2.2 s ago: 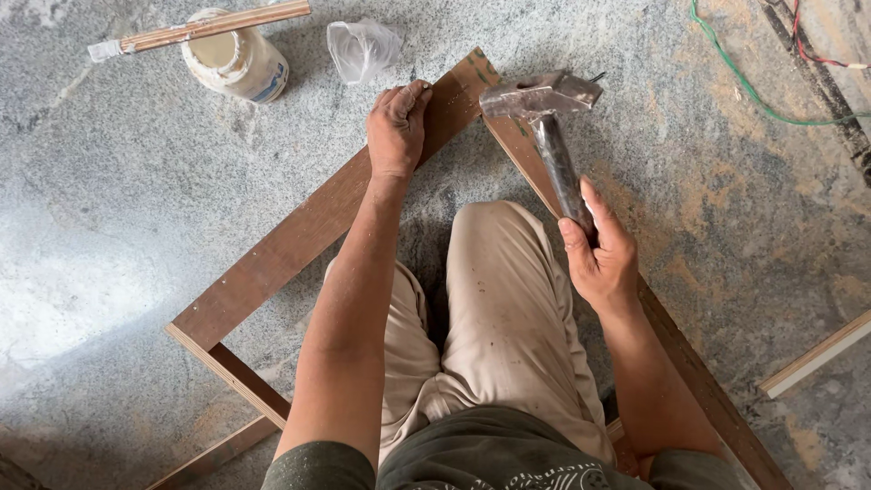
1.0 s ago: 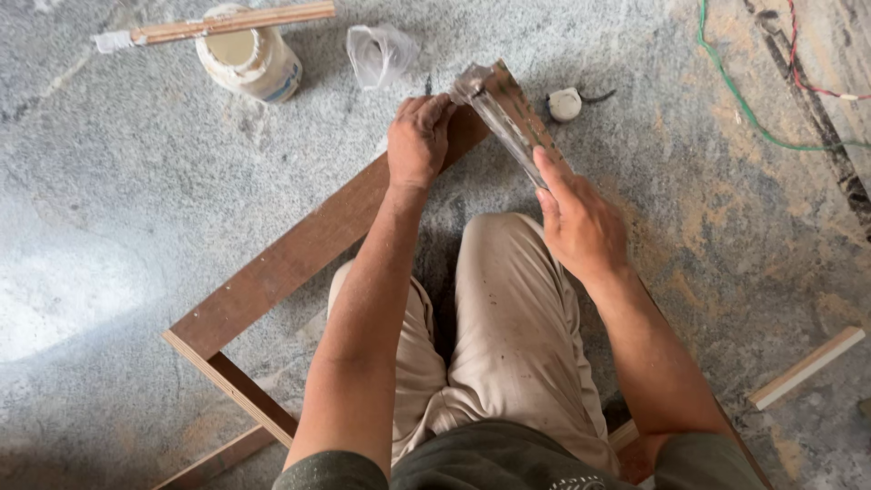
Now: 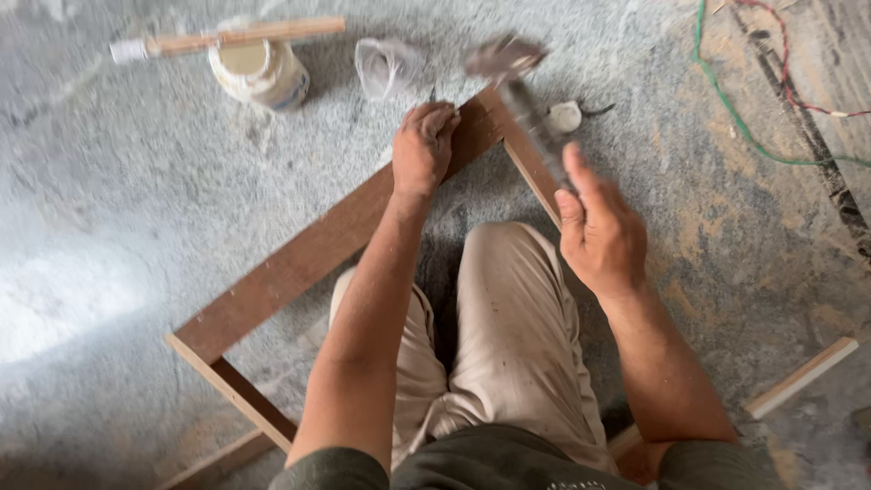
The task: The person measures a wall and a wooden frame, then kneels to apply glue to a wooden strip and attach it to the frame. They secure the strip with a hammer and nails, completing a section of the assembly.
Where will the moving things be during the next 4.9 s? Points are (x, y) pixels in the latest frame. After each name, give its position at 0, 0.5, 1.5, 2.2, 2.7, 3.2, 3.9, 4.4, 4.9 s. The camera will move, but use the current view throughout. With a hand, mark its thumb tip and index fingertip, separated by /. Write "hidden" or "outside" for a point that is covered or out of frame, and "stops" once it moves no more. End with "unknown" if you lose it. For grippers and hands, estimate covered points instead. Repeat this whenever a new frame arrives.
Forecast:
metal hammer: (524, 101) (552, 133) (522, 118) (535, 116) (497, 137) (496, 136) (611, 101) (592, 156) (505, 147)
left hand: (452, 116)/(452, 111) (474, 160)/(432, 103) (473, 169)/(409, 96) (471, 168)/(408, 99) stops
right hand: (557, 195)/(567, 156) (571, 218)/(587, 178) (553, 202)/(564, 160) (555, 204)/(577, 169) (539, 203)/(556, 164) (530, 209)/(538, 166) (567, 208)/(605, 170) (545, 211)/(578, 177) (528, 206)/(546, 167)

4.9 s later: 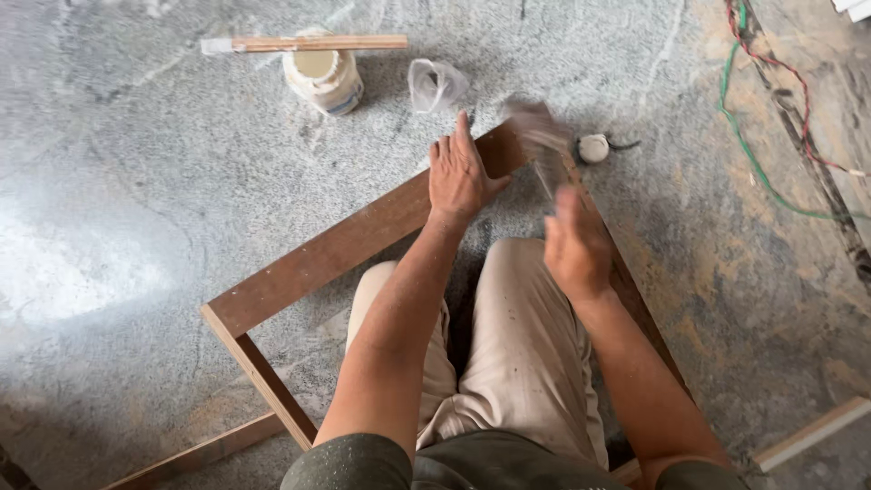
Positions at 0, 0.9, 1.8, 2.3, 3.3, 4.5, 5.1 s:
metal hammer: (543, 155) (532, 243) (535, 233) (533, 229) (584, 253) (574, 250) (558, 236)
small steel nail: hidden hidden hidden (409, 95) (317, 220) (378, 189) (375, 195)
left hand: (507, 179)/(456, 110) (433, 80)/(428, 80) (443, 79)/(438, 82) (405, 95)/(397, 95) (329, 217)/(317, 213) (385, 206)/(377, 192) (380, 196)/(373, 190)
right hand: (558, 212)/(580, 177) (549, 299)/(560, 269) (549, 291)/(562, 259) (550, 290)/(561, 256) (581, 299)/(599, 272) (570, 297)/(589, 268) (555, 289)/(573, 259)

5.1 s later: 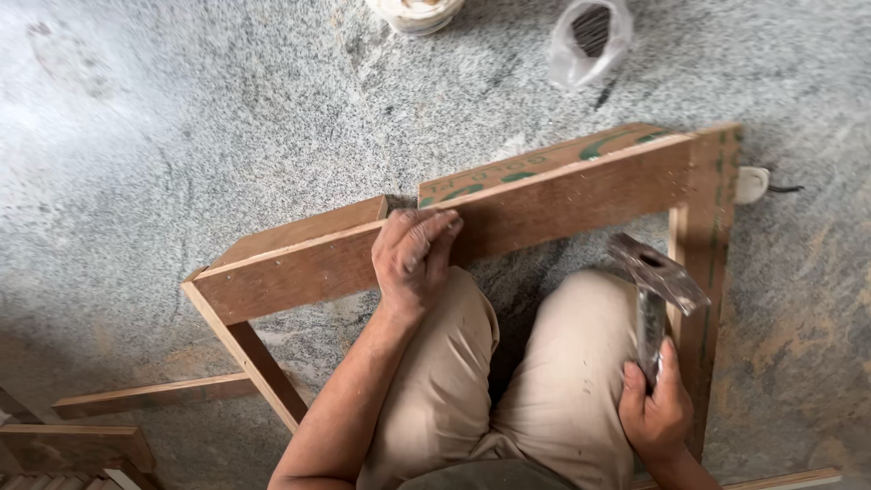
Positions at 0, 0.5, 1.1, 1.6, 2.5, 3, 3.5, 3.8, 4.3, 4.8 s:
metal hammer: (653, 302) (652, 304) (650, 311) (642, 308) (539, 286) (535, 291) (522, 291) (586, 324) (555, 293) (535, 287)
small steel nail: (453, 222) (452, 214) (458, 214) (461, 215) (468, 222) (469, 213) (469, 215) (469, 229) hidden hidden
left hand: (457, 220)/(452, 212) (455, 216)/(450, 210) (461, 218)/(456, 208) (465, 220)/(455, 213) (468, 225)/(460, 216) (468, 223)/(463, 214) (465, 220)/(459, 212) (469, 273)/(437, 208) (467, 261)/(424, 206) (463, 260)/(422, 201)
right hand: (627, 366)/(663, 339) (628, 379)/(669, 353) (625, 382)/(667, 355) (622, 382)/(664, 358) (575, 372)/(601, 341) (566, 372)/(596, 351) (568, 364)/(582, 336) (601, 412)/(646, 404) (581, 377)/(613, 361) (573, 360)/(605, 350)

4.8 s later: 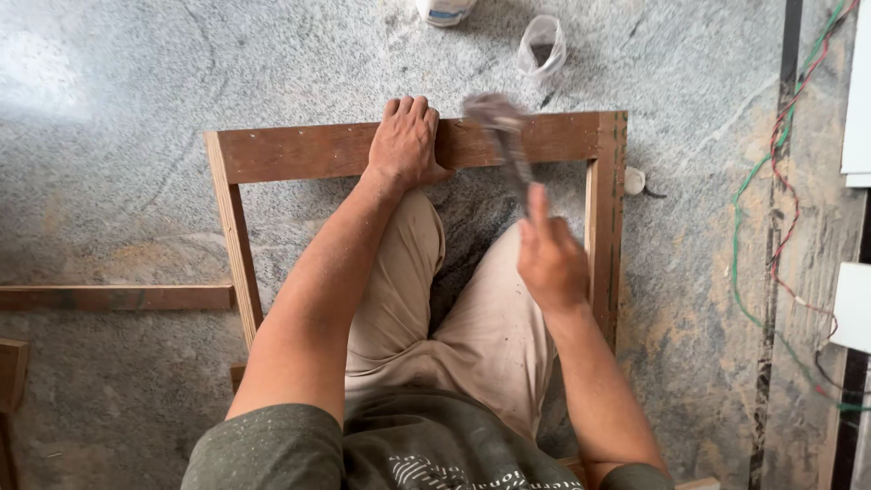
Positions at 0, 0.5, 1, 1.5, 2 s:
metal hammer: (508, 143) (492, 121) (508, 138) (523, 123) (547, 135)
right hand: (525, 218)/(549, 185) (519, 212)/(533, 172) (526, 213)/(539, 173) (540, 214)/(556, 179) (545, 225)/(570, 201)

